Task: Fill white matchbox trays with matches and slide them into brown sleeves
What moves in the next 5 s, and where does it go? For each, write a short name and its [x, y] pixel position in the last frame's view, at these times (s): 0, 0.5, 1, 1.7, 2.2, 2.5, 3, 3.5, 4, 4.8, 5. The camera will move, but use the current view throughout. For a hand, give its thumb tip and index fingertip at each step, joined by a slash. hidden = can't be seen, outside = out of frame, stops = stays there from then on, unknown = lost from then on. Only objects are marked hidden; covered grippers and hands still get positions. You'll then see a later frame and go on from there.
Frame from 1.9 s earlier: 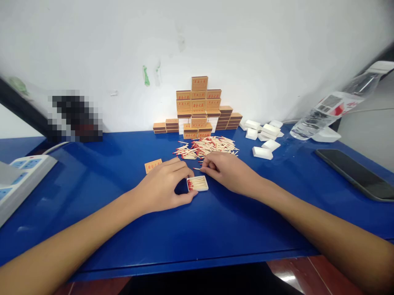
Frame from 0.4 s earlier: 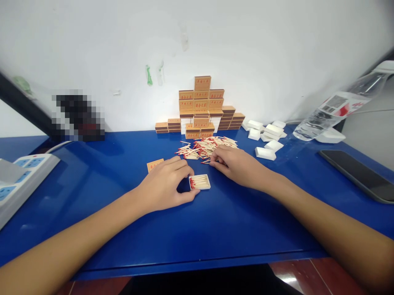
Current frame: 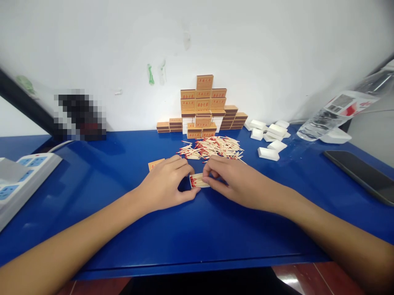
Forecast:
red-tipped match: hidden hidden hidden hidden [208, 164] [201, 173] hidden hidden hidden hidden hidden
red-tipped match: hidden hidden hidden hidden hidden hidden hidden [224, 166] [214, 165] hidden hidden
right hand: [206, 177]/[209, 181] [205, 182]/[210, 187] [212, 165]/[211, 166] [211, 163]/[211, 166] [211, 161]/[213, 164] [205, 171]/[208, 174] [222, 157]/[223, 161] [226, 166]/[236, 167] [218, 165]/[223, 168] [218, 161]/[221, 164] [233, 162]/[234, 163]

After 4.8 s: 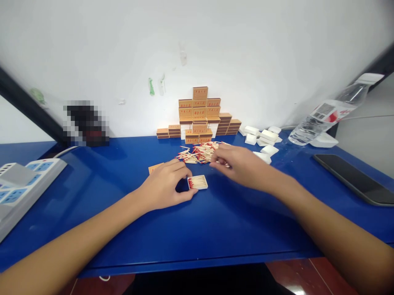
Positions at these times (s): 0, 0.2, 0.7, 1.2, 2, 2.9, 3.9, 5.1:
red-tipped match: hidden [222, 167] [204, 171] hidden hidden hidden hidden hidden
red-tipped match: hidden hidden hidden hidden [219, 166] [194, 177] [198, 179] hidden
right hand: [214, 164]/[217, 168] [228, 165]/[230, 166] [209, 170]/[212, 174] [218, 161]/[220, 164] [222, 166]/[227, 169] [199, 176]/[199, 179] [203, 176]/[203, 179] [228, 160]/[229, 162]

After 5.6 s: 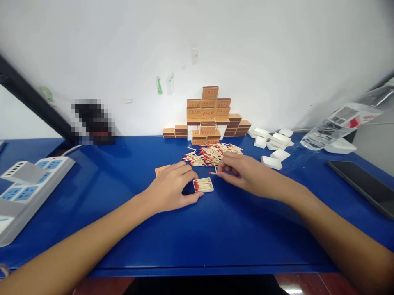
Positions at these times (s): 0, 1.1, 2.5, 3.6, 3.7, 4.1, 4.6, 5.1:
white tray filled with matches: [203, 185] [204, 186] [205, 186] [204, 186] [204, 182] [205, 176] [209, 169] [208, 168]
brown matchbox sleeve: [161, 170] [161, 170] [161, 170] [164, 171] [166, 172] [185, 175] [190, 170] [192, 169]
left hand: [202, 191]/[196, 183] [203, 193]/[198, 182] [202, 193]/[197, 185] [172, 177]/[164, 169] [172, 177]/[166, 173] [188, 184]/[192, 172] [193, 183]/[196, 164] [197, 183]/[197, 161]
right hand: [220, 173]/[222, 177] [227, 163]/[227, 165] [213, 184]/[215, 187] [212, 193]/[209, 184] [212, 190]/[210, 181] [212, 184]/[208, 174] [214, 175]/[211, 166] [210, 177]/[208, 165]

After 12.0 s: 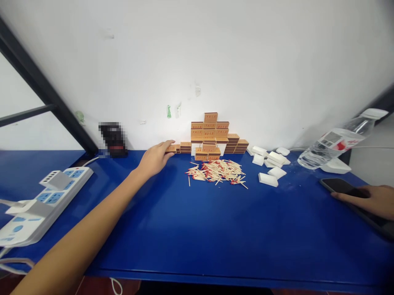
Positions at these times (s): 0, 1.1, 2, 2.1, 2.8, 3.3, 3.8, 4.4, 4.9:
white matchbox tray: [268, 179] [268, 179] [268, 179] [268, 179] [268, 179] [267, 181] [211, 206] [211, 204] [207, 195]
red-tipped match: hidden hidden hidden hidden hidden hidden hidden [236, 184] [225, 182]
left hand: [172, 153]/[174, 143] [181, 166]/[181, 164] [190, 184]/[191, 179] [190, 183]/[191, 180] [190, 183]/[191, 180] [189, 182]/[190, 178] [205, 214]/[203, 191] [206, 211]/[207, 200] [203, 202]/[200, 193]

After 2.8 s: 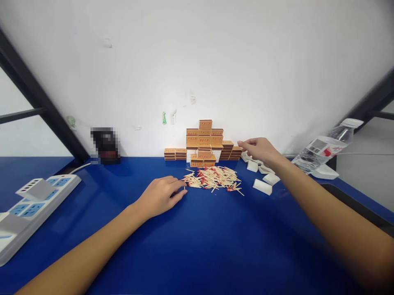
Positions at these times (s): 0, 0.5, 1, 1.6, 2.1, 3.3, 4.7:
white matchbox tray: [263, 187] [263, 187] [208, 215] [207, 213] [203, 203] [203, 207] [203, 208]
red-tipped match: hidden hidden hidden [233, 191] [222, 189] [205, 210] [204, 211]
left hand: [186, 191]/[186, 188] [185, 189]/[186, 185] [202, 224]/[199, 199] [203, 221]/[204, 208] [200, 211]/[197, 201] [202, 214]/[200, 205] [202, 215]/[198, 204]
right hand: [236, 140]/[240, 152] [261, 191]/[260, 185] [217, 202]/[216, 194] [237, 195]/[241, 196] [227, 191]/[229, 192] [212, 209]/[214, 213] [213, 209]/[210, 213]

